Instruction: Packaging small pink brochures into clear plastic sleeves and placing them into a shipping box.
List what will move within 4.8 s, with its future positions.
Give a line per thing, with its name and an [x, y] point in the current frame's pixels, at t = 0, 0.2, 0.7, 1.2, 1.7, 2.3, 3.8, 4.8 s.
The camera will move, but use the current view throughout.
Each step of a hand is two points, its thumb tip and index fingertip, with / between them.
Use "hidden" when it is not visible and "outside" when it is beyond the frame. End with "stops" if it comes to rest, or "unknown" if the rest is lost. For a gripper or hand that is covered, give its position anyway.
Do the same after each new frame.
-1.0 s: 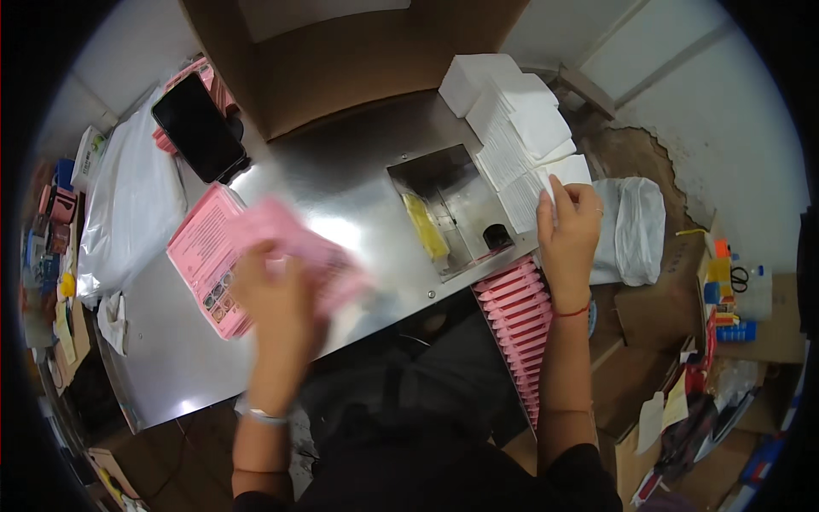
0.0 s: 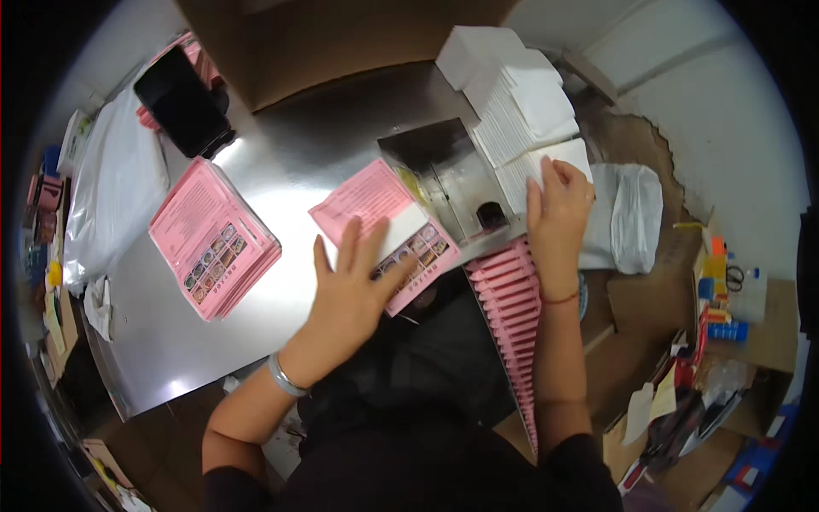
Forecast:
pink printed sleeve: [384, 234] [379, 233] [402, 232] [464, 191] [464, 191] hidden hidden hidden
pink printed sleeve: [211, 237] [211, 237] [211, 237] [215, 234] [393, 250] [375, 238] [470, 194] hidden
pink printed sleeve: hidden hidden hidden hidden [210, 247] [210, 247] [226, 228] [369, 243]
folded white tissue: [562, 161] [559, 170] [417, 223] hidden hidden hidden hidden hidden
folded white tissue: hidden hidden [557, 181] [555, 175] [554, 191] [385, 237] hidden hidden
left hand: [378, 281]/[394, 248] [405, 264]/[390, 210] [404, 276]/[438, 230] [262, 246]/[241, 218] [397, 280]/[394, 254] [387, 299]/[394, 262] [221, 240]/[208, 238] [402, 267]/[379, 218]
right hand: [541, 189]/[550, 170] [537, 192]/[543, 169] [404, 240]/[398, 223] [525, 189]/[534, 171] [547, 210]/[549, 175] [526, 198]/[535, 178] [535, 205]/[539, 184] [521, 207]/[530, 186]

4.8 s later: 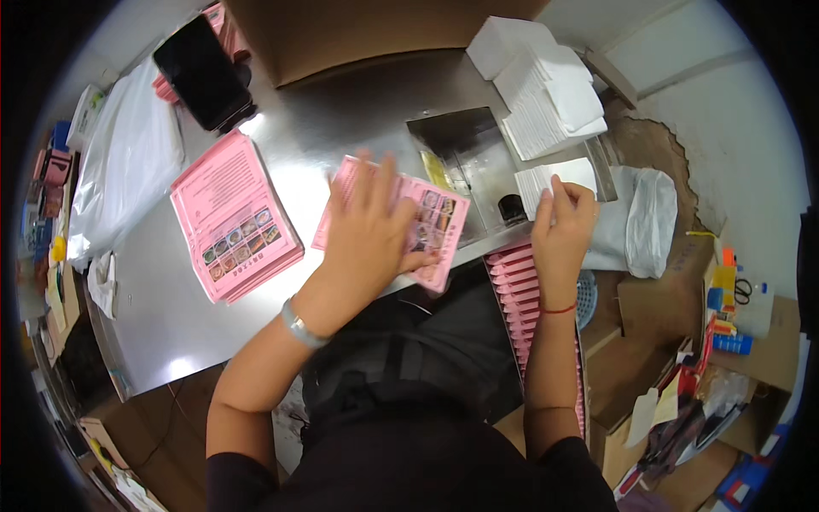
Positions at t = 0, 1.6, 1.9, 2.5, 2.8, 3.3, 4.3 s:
pink printed sleeve: [390, 223] [498, 202] hidden hidden hidden hidden hidden
pink printed sleeve: [233, 214] [389, 227] [416, 234] [406, 215] [423, 229] [449, 172] hidden
pink printed sleeve: hidden [239, 215] [239, 215] [239, 215] [239, 215] [239, 215] [392, 210]
folded white tissue: hidden [561, 190] [441, 264] hidden hidden hidden hidden
folded white tissue: hidden hidden hidden hidden hidden [559, 195] [396, 211]
left hand: [423, 249]/[402, 198] [352, 240]/[336, 222] [392, 265]/[394, 228] [415, 249]/[405, 198] [413, 265]/[405, 225] [397, 254]/[389, 195] [389, 265]/[393, 238]
right hand: [545, 196]/[554, 177] [556, 205]/[559, 183] [468, 279]/[447, 260] [535, 199]/[541, 180] [547, 213]/[549, 184] [457, 179]/[460, 178] [405, 237]/[395, 219]

